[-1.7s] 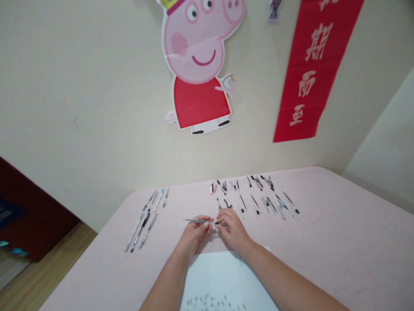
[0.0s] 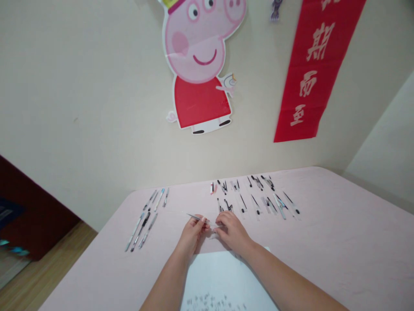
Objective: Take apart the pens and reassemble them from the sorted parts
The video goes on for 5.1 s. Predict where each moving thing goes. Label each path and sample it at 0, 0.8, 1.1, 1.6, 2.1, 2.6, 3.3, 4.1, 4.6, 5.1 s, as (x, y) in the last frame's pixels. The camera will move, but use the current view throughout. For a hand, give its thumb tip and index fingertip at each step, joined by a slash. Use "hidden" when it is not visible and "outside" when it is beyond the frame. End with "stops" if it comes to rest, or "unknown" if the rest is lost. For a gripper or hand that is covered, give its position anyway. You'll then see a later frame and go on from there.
clear pen barrel: (197, 219) (182, 215) (187, 215) (215, 248) (217, 245) (214, 235) (210, 223) (204, 222) hidden hidden
black ink refill: hidden (212, 221) (212, 223) (212, 226) (212, 226) (211, 225) (212, 230) (206, 228) (207, 219) (205, 210)
left hand: (207, 218)/(205, 220) (188, 210)/(186, 212) (196, 211)/(191, 211) (218, 240)/(216, 239) (217, 243)/(217, 238) (217, 233)/(219, 230) (209, 228)/(213, 228) (203, 228)/(206, 227) (201, 229)/(206, 222) (200, 219)/(205, 215)

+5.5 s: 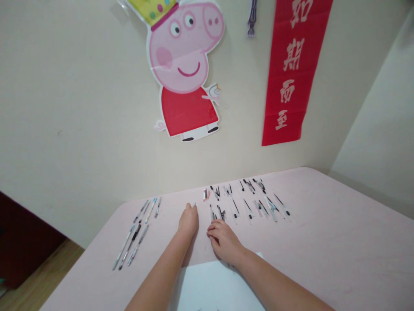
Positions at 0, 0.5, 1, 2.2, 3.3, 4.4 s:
black ink refill: (195, 205) hidden hidden hidden (197, 196) (196, 197)
left hand: (193, 212)/(196, 211) (196, 197)/(198, 198) (195, 197)/(197, 197) (197, 197)/(198, 195) (193, 209)/(194, 200) (170, 219)/(170, 216)
right hand: (212, 237)/(204, 237) (212, 237)/(204, 237) (213, 236)/(204, 237) (213, 236)/(204, 237) (214, 236)/(204, 237) (215, 254)/(210, 262)

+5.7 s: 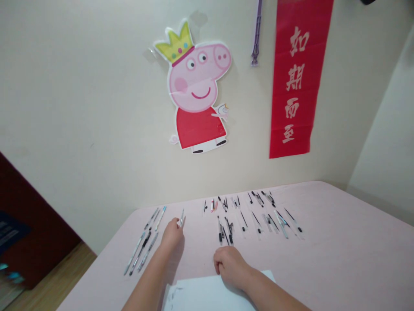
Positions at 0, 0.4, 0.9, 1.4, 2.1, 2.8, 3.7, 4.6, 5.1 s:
translucent gray pen: (181, 219) (197, 232) (210, 245) (212, 250) stops
left hand: (177, 229)/(180, 222) (193, 244)/(197, 238) (205, 253)/(206, 259) (206, 257)/(208, 258) (207, 256)/(211, 257) (207, 254)/(209, 256) (206, 254)/(208, 255) stops
right hand: (222, 266)/(216, 275) (223, 262)/(216, 270) (214, 245)/(215, 242) (215, 243)/(224, 255) (216, 243)/(223, 256) (217, 240)/(223, 253) (216, 246)/(219, 255) (216, 248)/(215, 249) (216, 245)/(219, 255)

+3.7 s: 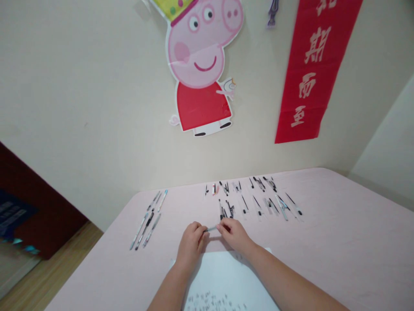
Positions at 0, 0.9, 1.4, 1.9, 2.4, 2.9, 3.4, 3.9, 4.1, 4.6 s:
translucent gray pen: (213, 228) (212, 228) (212, 229) (212, 228) (213, 225) (219, 220) (222, 216) (214, 228) (210, 232) (210, 234)
black ink refill: hidden hidden hidden hidden (206, 228) (207, 225) (206, 223) (202, 220) (203, 221) (209, 225)
left hand: (208, 233)/(209, 233) (206, 232)/(208, 234) (207, 233)/(209, 231) (205, 232)/(208, 233) (204, 232)/(206, 232) (202, 230)/(205, 229) (199, 229)/(202, 230) (196, 227)/(200, 229) (197, 228)/(201, 229) (201, 232)/(206, 233)
right hand: (217, 226)/(221, 234) (218, 228)/(216, 228) (217, 225)/(220, 234) (218, 229)/(214, 226) (219, 227)/(216, 224) (221, 221)/(218, 219) (227, 215)/(224, 213) (219, 229)/(215, 228) (219, 235)/(215, 235) (220, 226)/(217, 219)

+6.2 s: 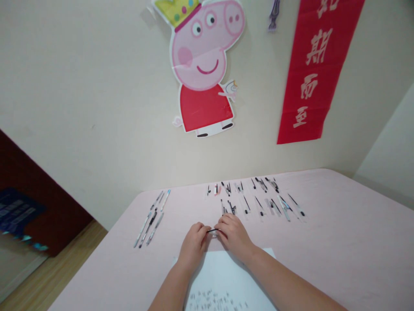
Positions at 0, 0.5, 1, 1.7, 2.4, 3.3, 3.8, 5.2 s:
left hand: (208, 234)/(214, 231) (202, 231)/(205, 226) (200, 233)/(203, 226) (195, 236)/(197, 230) (196, 238)/(198, 236) (198, 236)/(199, 233) (200, 237)/(201, 234) (209, 238)/(212, 239)
right hand: (217, 231)/(213, 231) (220, 227)/(217, 229) (221, 229)/(219, 233) (219, 229)/(216, 230) (217, 239)/(213, 231) (217, 240)/(214, 236) (216, 240)/(213, 242) (220, 238)/(216, 240)

